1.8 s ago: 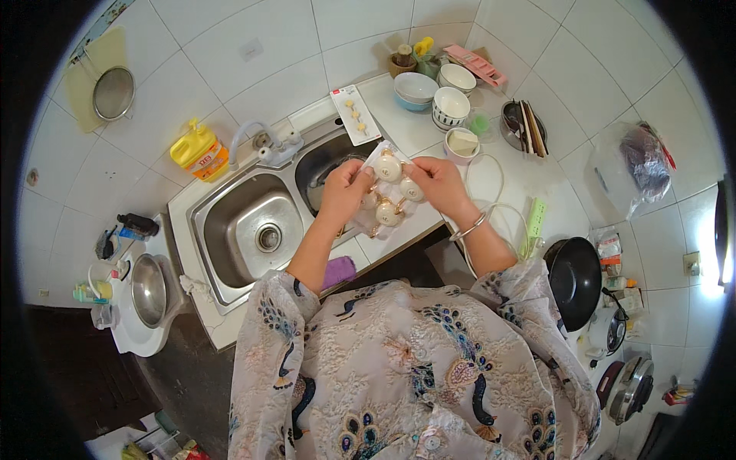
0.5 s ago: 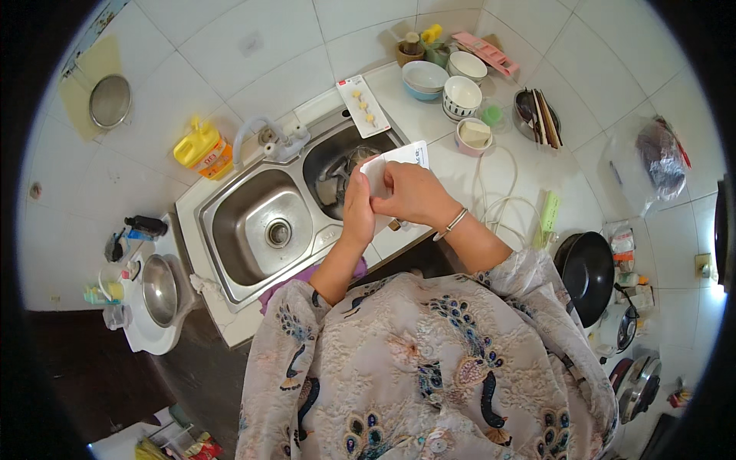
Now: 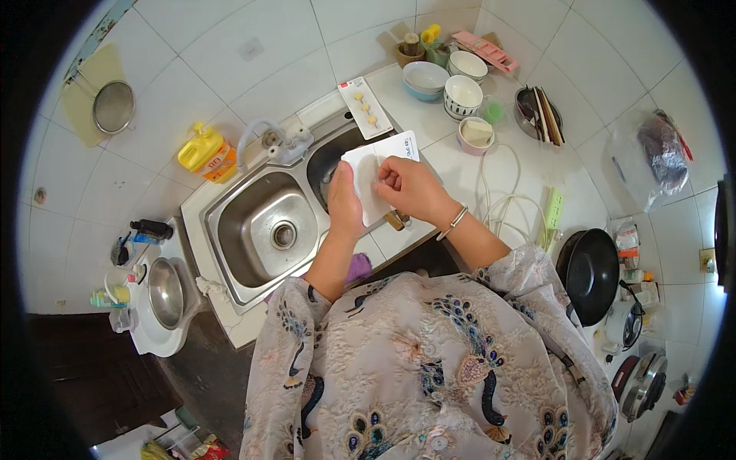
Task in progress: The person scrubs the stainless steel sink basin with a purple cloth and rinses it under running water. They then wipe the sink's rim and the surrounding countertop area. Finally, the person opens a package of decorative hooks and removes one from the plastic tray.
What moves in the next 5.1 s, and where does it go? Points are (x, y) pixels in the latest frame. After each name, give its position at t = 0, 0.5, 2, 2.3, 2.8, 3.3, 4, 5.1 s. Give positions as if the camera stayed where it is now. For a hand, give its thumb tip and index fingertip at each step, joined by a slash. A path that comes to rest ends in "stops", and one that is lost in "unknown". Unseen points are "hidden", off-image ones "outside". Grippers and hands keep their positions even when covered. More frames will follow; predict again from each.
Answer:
white blister package of hooks: (378, 174) (387, 177) (490, 151) (568, 137) (526, 110) (458, 103) (447, 126) (429, 124)
red-handled scissors: (682, 143) (682, 143) (680, 137) (677, 137) (654, 140) (506, 165) (476, 179) (619, 131)
left hand: (341, 164)/(364, 156) (358, 176)/(372, 167) (451, 116)/(468, 119) (533, 107)/(547, 112) (484, 82)/(504, 85) (399, 86)/(423, 77) (401, 120)/(410, 105) (377, 106)/(396, 104)
right hand: (379, 188)/(388, 183) (378, 203)/(392, 193) (692, 145)/(689, 140) (686, 149)/(684, 144) (652, 147)/(648, 150) (509, 176)/(505, 201) (481, 187)/(486, 218) (616, 152)/(617, 150)

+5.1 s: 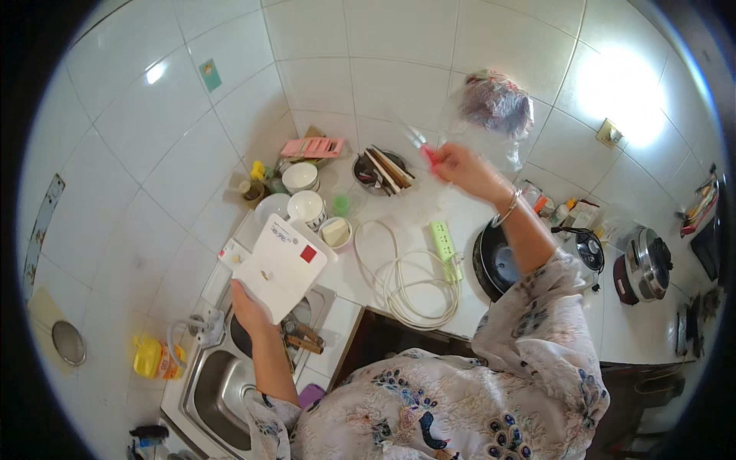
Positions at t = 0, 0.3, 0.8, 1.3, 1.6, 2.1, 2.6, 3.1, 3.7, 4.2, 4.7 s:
white blister package of hooks: (279, 268) (317, 244) (323, 254) (279, 312) (272, 353) (287, 389) (277, 402) (285, 400) (289, 408) (288, 437) (281, 453)
red-handled scissors: (425, 151) (500, 78) (504, 82) stops
left hand: (234, 282)/(249, 267) (267, 250)/(283, 240) (276, 262)/(287, 254) (244, 305)/(255, 296) (231, 348)/(244, 342) (252, 379)/(247, 373) (258, 402)/(241, 400) (257, 405)/(247, 403) (267, 413)/(262, 414) (257, 442)/(255, 442) outside
right hand: (434, 171)/(438, 167) (513, 89)/(517, 87) (512, 72)/(510, 67) (271, 310)/(259, 281) (265, 353)/(254, 332) (275, 388)/(281, 376) (261, 401)/(262, 391) (266, 402)/(268, 393) (271, 407)/(274, 400) (272, 438)/(271, 429) (269, 457)/(266, 446)

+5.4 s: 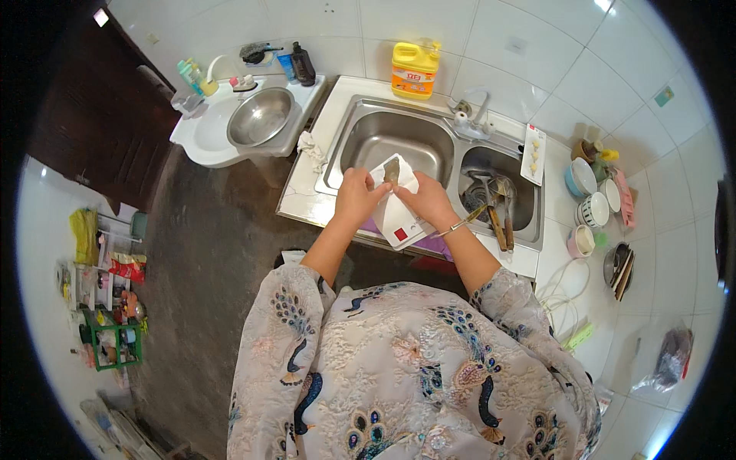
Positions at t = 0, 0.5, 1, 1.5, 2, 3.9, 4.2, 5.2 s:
white blister package of hooks: (398, 204) (393, 205) (395, 202) (402, 202) (400, 209) (317, 234) (313, 237) (279, 269)
cream and gold hook: hidden hidden (393, 173) hidden hidden (313, 208) (309, 210) (261, 256)
cream and gold hook: hidden hidden hidden hidden hidden (301, 221) (298, 224) (263, 277)
crumpled white paper scrap: hidden hidden (354, 171) hidden hidden (281, 277) (278, 274) hidden
left hand: (386, 187)/(368, 187) (382, 182)/(372, 184) (348, 173)/(349, 176) (377, 191)/(388, 175) (377, 196)/(382, 191) (279, 281)/(276, 280) (275, 281)/(278, 278) (257, 273)/(260, 252)
right hand: (398, 190)/(409, 184) (394, 193)/(407, 186) (402, 186)/(406, 187) (405, 188)/(416, 183) (401, 194)/(410, 189) (315, 218)/(320, 215) (310, 222)/(316, 218) (271, 251)/(275, 241)

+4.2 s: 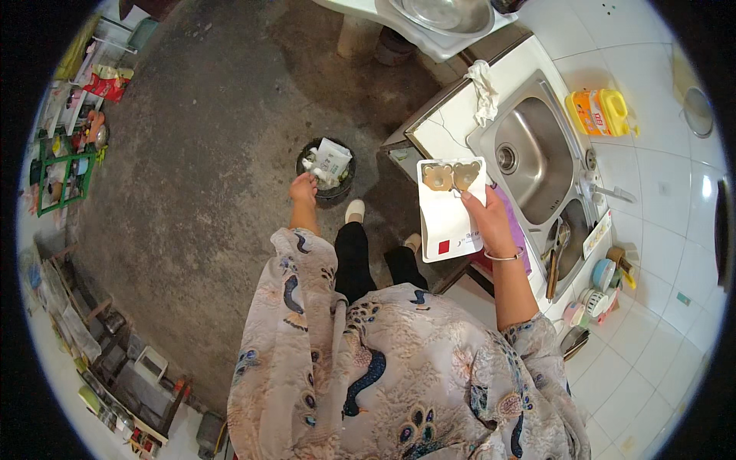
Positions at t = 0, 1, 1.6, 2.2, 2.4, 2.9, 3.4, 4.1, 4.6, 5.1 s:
white blister package of hooks: (451, 209) (404, 236) (385, 251) (296, 236) (274, 227) (258, 235) (268, 223) (319, 194) (347, 214) (383, 217)
cream and gold hook: (465, 175) (390, 208) (370, 228) (265, 219) (242, 214) (231, 228) (238, 216) (289, 178) (318, 204) (362, 205)
cream and gold hook: (437, 177) (375, 236) (357, 255) (262, 249) (245, 244) (236, 253) (246, 241) (291, 210) (321, 233) (362, 233)
small white paper scrap: hidden hidden (377, 201) (339, 151) (332, 154) hidden hidden hidden hidden hidden
left hand: (304, 176)/(307, 172) (381, 239)/(386, 199) (361, 264)/(360, 225) (256, 252)/(258, 216) (239, 247)/(240, 213) (228, 254)/(230, 230) (237, 241)/(238, 215) (268, 219)/(278, 200) (298, 218)/(311, 214) (347, 215)/(357, 216)
right hand: (465, 195)/(463, 187) (407, 209)/(415, 193) (391, 212)/(391, 209) (349, 152)/(349, 155) (341, 152)/(343, 152) (342, 159)/(339, 160) (308, 181)/(316, 178) (356, 184)/(359, 178) (313, 249)/(328, 192) (360, 252)/(377, 205)

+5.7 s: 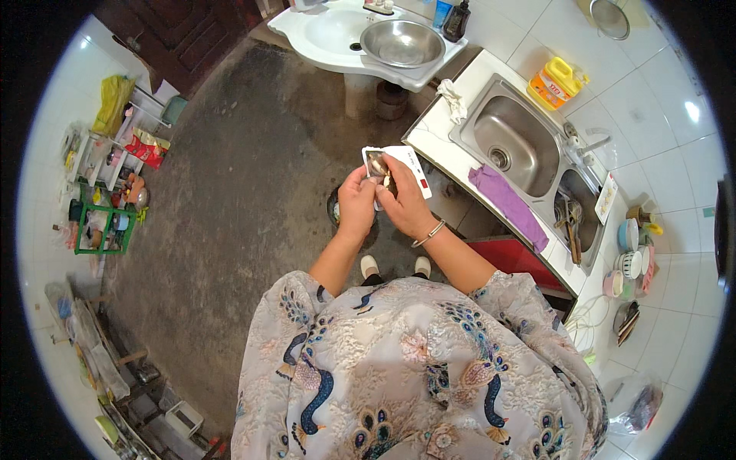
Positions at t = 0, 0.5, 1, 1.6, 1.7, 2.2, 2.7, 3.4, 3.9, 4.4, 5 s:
white blister package of hooks: (394, 169) (410, 160) (455, 176) (532, 175) (537, 180) (567, 205) (590, 233) (592, 287) (599, 290) (588, 285) (601, 296)
cream and gold hook: (377, 164) (395, 160) (458, 149) (531, 211) (535, 214) (562, 228) (617, 274) (594, 339) (590, 339) (582, 347) (594, 337)
cream and gold hook: hidden hidden (449, 180) (520, 195) (527, 198) (559, 213) (625, 253) (601, 322) (596, 325) (588, 335) (599, 323)
left hand: (376, 177)/(379, 166) (388, 174)/(388, 175) (439, 170)/(437, 172) (505, 180)/(502, 182) (512, 186)/(509, 189) (537, 196)/(535, 198) (574, 226)/(572, 226) (588, 282)/(585, 282) (612, 276)/(607, 278) (590, 275)/(581, 271) (602, 283)/(600, 284)
right hand: (384, 188)/(388, 157) (401, 169)/(400, 154) (473, 151)/(464, 143) (520, 205)/(528, 190) (523, 211)/(530, 194) (553, 225)/(559, 211) (626, 257)/(627, 245) (605, 330)/(600, 325) (599, 334)/(595, 331) (592, 343)/(587, 340) (603, 332)/(598, 330)

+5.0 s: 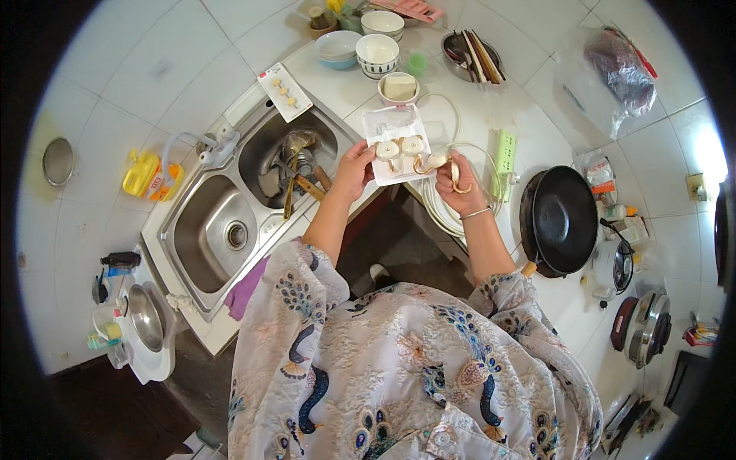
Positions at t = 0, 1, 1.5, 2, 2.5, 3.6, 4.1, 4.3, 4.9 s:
white blister package of hooks: (397, 145) (356, 146) (334, 146) (319, 150) (299, 142) (252, 207) (221, 287) (219, 294) (213, 309)
cream and gold hook: (455, 174) (432, 185) (398, 179) (346, 205) (389, 186) (359, 190) (247, 264) (241, 274) (240, 293)
cream and gold hook: (435, 161) (408, 171) (382, 156) (339, 195) (371, 162) (324, 183) (224, 268) (219, 276) (219, 295)
left hand: (374, 146)/(378, 142) (332, 151)/(331, 141) (313, 166)/(311, 160) (296, 153)/(306, 145) (270, 144)/(288, 127) (206, 218)/(224, 195) (189, 299)/(193, 278) (188, 303)/(192, 283) (184, 316)/(186, 298)
right hand: (453, 152)/(447, 165) (420, 159)/(402, 165) (385, 157)/(381, 148) (357, 211)/(337, 184) (372, 167)/(371, 152) (330, 176)/(314, 173) (223, 264)/(219, 260) (217, 273)/(214, 268) (217, 294)/(213, 284)

